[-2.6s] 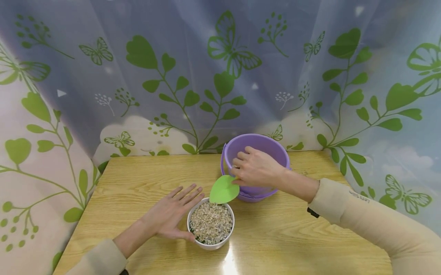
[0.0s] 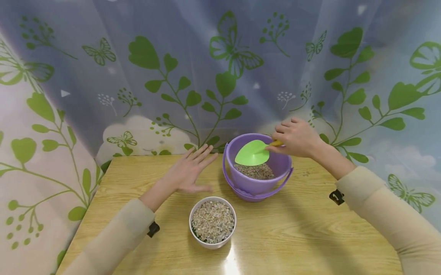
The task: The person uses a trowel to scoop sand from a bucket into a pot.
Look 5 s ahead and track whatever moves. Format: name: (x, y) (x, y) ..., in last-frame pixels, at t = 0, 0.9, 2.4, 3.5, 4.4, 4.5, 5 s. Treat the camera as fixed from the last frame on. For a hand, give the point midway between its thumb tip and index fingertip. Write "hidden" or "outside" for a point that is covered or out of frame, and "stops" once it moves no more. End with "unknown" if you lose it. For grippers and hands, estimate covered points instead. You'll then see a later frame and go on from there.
green leaf-shaped trowel with yellow handle: (254, 153) (263, 154) (264, 155) (262, 160) (259, 165) (259, 165) (257, 169)
left hand: (217, 168) (228, 160) (236, 155) (236, 155) unknown
right hand: (269, 145) (273, 145) (268, 146) (263, 151) (260, 157) (260, 157) (256, 161)

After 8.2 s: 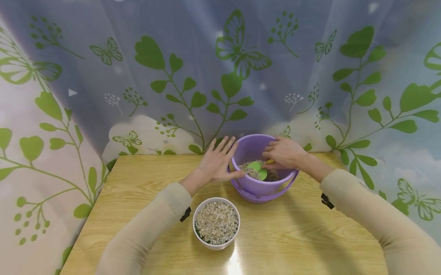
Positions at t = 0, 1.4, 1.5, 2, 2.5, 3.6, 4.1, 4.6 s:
right hand: (263, 163) (270, 159) (270, 159) (271, 159) (273, 158) (273, 159) (271, 162) (267, 165)

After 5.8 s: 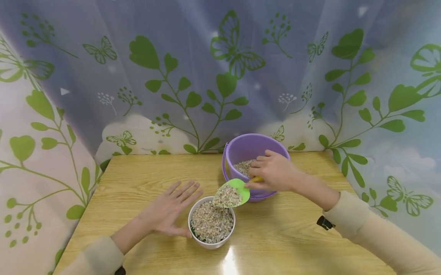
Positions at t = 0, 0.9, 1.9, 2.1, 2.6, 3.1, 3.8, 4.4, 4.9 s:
green leaf-shaped trowel with yellow handle: (234, 193) (221, 205) (217, 210) (215, 210) (215, 209) (214, 206) (218, 212) (218, 214) (222, 212)
right hand: (250, 182) (239, 190) (232, 193) (230, 193) (228, 192) (225, 190) (228, 194) stops

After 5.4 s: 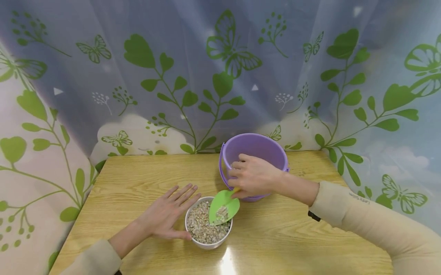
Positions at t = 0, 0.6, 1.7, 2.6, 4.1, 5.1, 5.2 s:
green leaf-shaped trowel with yellow handle: (224, 207) (227, 201) (234, 187) (252, 161) (256, 157) stops
left hand: (199, 210) (199, 211) (200, 207) (212, 186) (231, 161) unknown
right hand: (233, 189) (235, 184) (248, 173) (269, 153) (264, 149) (260, 147) (259, 148)

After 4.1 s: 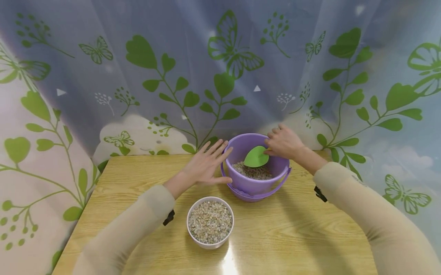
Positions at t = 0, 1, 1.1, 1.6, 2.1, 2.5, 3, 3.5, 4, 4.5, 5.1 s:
green leaf-shaped trowel with yellow handle: (257, 157) (258, 156) (257, 156) (254, 157) (249, 159) (246, 162) (245, 164) (245, 165) (245, 168) stops
right hand: (266, 149) (261, 147) (261, 148) (258, 149) (254, 152) (250, 154) (250, 156) (249, 158) (250, 160) (252, 161) (254, 161)

